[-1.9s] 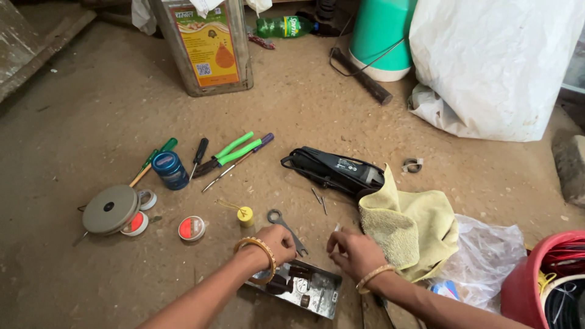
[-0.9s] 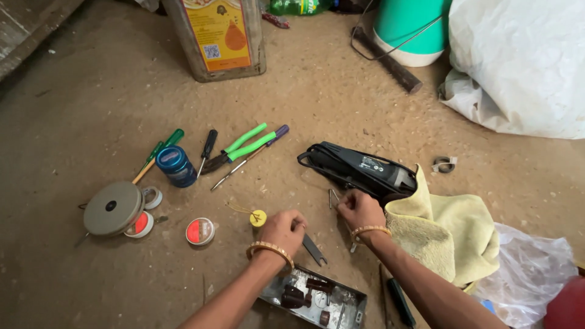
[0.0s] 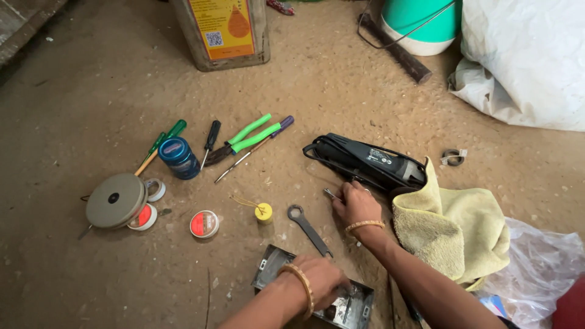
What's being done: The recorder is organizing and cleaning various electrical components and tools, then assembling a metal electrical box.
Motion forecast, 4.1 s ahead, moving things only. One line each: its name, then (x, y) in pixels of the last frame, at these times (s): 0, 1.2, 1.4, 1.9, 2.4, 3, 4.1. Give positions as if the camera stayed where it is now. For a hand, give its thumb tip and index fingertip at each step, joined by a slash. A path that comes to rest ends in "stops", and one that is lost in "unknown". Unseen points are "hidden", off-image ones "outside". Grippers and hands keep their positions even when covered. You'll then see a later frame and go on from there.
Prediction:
open rectangular metal electrical box: (314, 288) (314, 288) (314, 288) (314, 288) (314, 288) (314, 288) (337, 270)
pale yellow towel: (450, 228) (450, 228) (450, 228) (445, 238) (444, 244) (444, 258) (515, 275)
small bunch of long metal screws: (331, 195) (350, 206) (350, 204) (342, 232) (373, 234) (362, 221) hidden
left hand: (332, 293)/(342, 286) (358, 231)/(353, 222) (360, 214)/(354, 212) (350, 231)/(350, 234) (378, 240)/(382, 235) (357, 226)/(352, 224) (280, 230)/(275, 224)
right hand: (335, 199)/(342, 198) (362, 213)/(361, 215) (362, 219)/(359, 219) (417, 243)/(422, 221) (420, 248)/(422, 233) (422, 230)/(433, 221) (380, 255)/(376, 250)

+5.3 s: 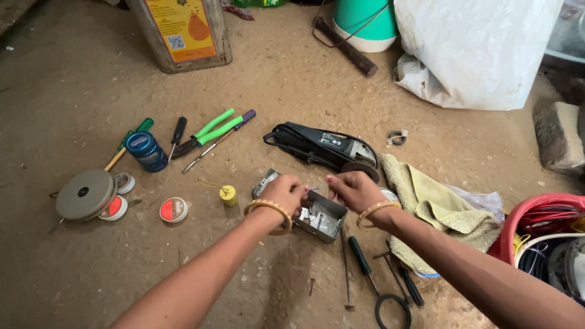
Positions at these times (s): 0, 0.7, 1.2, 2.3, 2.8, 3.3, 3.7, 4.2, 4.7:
small bunch of long metal screws: (312, 189) hidden hidden (305, 232) (305, 232) (305, 232) (305, 232) hidden hidden
long thin silver screw: hidden hidden hidden outside outside (260, 263) (308, 250) (340, 192) (330, 196)
left hand: (305, 188)/(301, 196) (318, 220)/(314, 215) (314, 218)/(313, 214) (236, 296)/(235, 285) (228, 311)/(223, 301) (260, 264)/(262, 263) (302, 239)/(301, 257) (315, 229)/(319, 225) (315, 243)/(317, 229)
right hand: (327, 182)/(333, 199) (334, 211)/(334, 206) (331, 215)/(331, 208) (260, 320)/(257, 308) outside (290, 262)/(294, 251) (315, 253)/(315, 251) (355, 196)/(350, 191) (344, 201)/(343, 199)

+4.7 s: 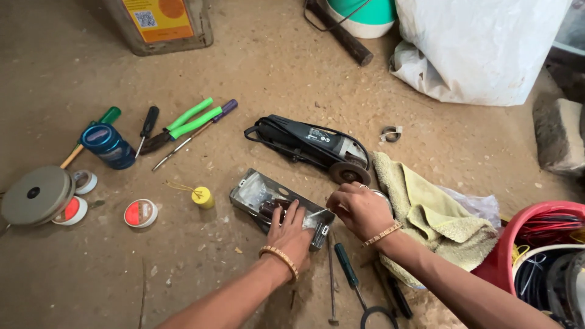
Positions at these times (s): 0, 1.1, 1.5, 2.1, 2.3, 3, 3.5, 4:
open rectangular metal electrical box: (282, 207) (282, 207) (282, 207) (282, 207) (282, 207) (282, 207) (282, 207) (315, 187)
short rusty screw: (292, 298) (292, 298) (298, 270) (306, 227) (309, 212) hidden hidden hidden
left hand: (302, 254)/(304, 237) (297, 247)/(298, 239) (292, 293)/(303, 289) (309, 219)/(301, 224) (307, 209)/(301, 207) (280, 234)/(276, 228) (258, 220)/(254, 217) (242, 229)/(241, 220)
right hand: (335, 210)/(333, 206) (313, 221)/(309, 215) (329, 214)/(328, 209) (310, 239)/(306, 237) (315, 220)/(312, 222) (311, 228)/(314, 223) (320, 216)/(323, 205) (357, 193)/(356, 185)

